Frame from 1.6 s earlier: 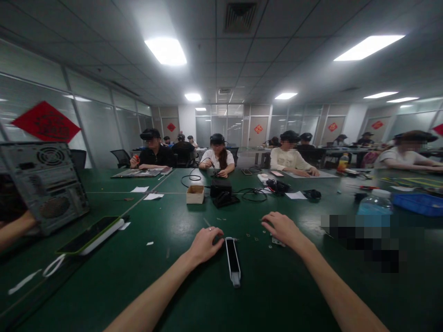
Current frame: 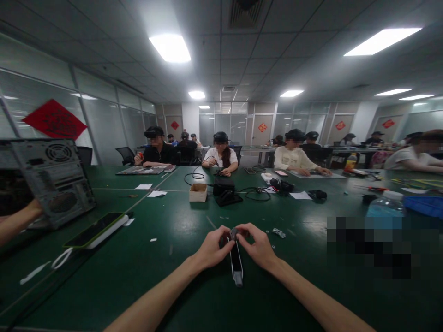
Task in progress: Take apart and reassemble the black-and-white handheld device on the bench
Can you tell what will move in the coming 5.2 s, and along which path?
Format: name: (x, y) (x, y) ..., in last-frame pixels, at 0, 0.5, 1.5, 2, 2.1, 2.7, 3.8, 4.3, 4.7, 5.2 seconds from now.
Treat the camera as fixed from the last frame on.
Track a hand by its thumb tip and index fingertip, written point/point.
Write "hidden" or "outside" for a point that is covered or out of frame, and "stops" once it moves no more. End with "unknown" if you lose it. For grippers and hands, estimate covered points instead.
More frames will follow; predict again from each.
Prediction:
small grey plastic bracket: (233, 234) (218, 227) (223, 243) (222, 243) hidden hidden hidden hidden hidden hidden
small grey plastic bracket: (279, 232) (279, 232) (279, 232) (277, 231) (277, 231) (276, 230) (249, 240) (245, 238) (244, 241) (243, 242)
left hand: (234, 242)/(233, 239) (216, 228)/(215, 219) (222, 243)/(222, 239) stops
right hand: (239, 236)/(235, 231) (243, 237)/(238, 233) (242, 240)/(240, 242) (264, 223)/(264, 224) (275, 225)/(277, 224) (277, 231)/(278, 233) (244, 239)/(239, 238) (244, 240)/(238, 235) (241, 242)/(237, 236) (240, 241)/(236, 238)

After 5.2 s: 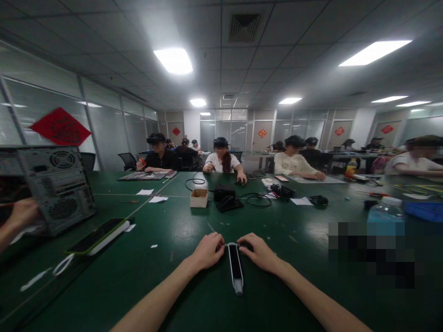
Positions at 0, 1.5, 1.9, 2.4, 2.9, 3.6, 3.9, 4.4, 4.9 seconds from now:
right hand: (240, 248)/(237, 244) (276, 235)/(274, 234) (270, 239)/(267, 239) (257, 239)/(255, 240) (261, 237)/(258, 238) (255, 241)/(251, 244) (252, 243)/(248, 244) (252, 238)/(247, 238) (246, 241)/(240, 239)

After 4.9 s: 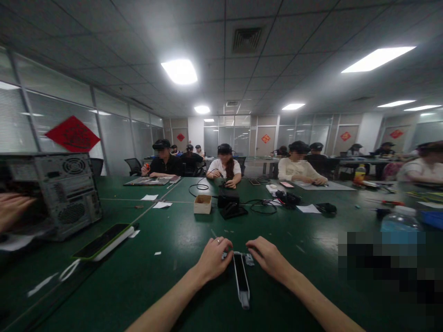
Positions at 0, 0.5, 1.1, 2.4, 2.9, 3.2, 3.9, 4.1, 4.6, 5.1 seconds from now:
left hand: (231, 253)/(232, 250) (236, 258)/(239, 258) (222, 246)/(224, 249) (225, 253)/(225, 256) (225, 253)/(226, 257) (226, 253)/(227, 257) (228, 255)/(229, 255) stops
right hand: (252, 250)/(246, 248) (243, 256)/(240, 258) (251, 251)/(247, 250) (251, 254)/(248, 254) (249, 256)/(246, 257) stops

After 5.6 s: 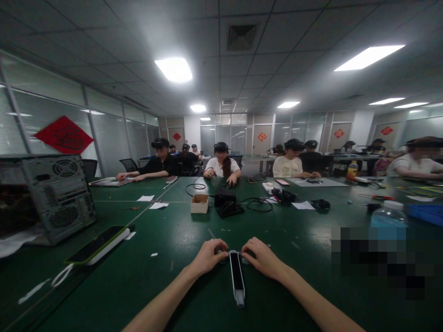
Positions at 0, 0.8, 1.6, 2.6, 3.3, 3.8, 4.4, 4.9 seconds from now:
right hand: (243, 254)/(242, 255) (271, 245)/(267, 245) (261, 252)/(260, 254) (244, 254)/(240, 253) (263, 243)/(260, 239) (256, 249)/(254, 249) (246, 253)/(242, 254) (246, 253)/(243, 254)

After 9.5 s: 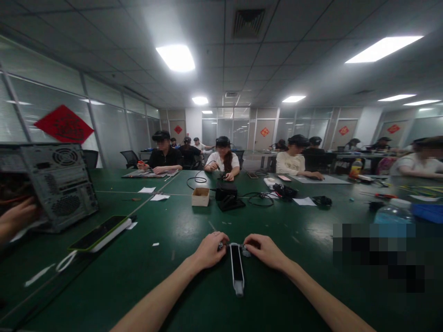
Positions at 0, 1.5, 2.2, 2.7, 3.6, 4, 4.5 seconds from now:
right hand: (247, 246)/(244, 247) (245, 247)/(244, 247) (245, 247)/(244, 247) (245, 244)/(244, 244) (246, 240)/(245, 245) (290, 269)/(289, 260) (270, 252)/(275, 253)

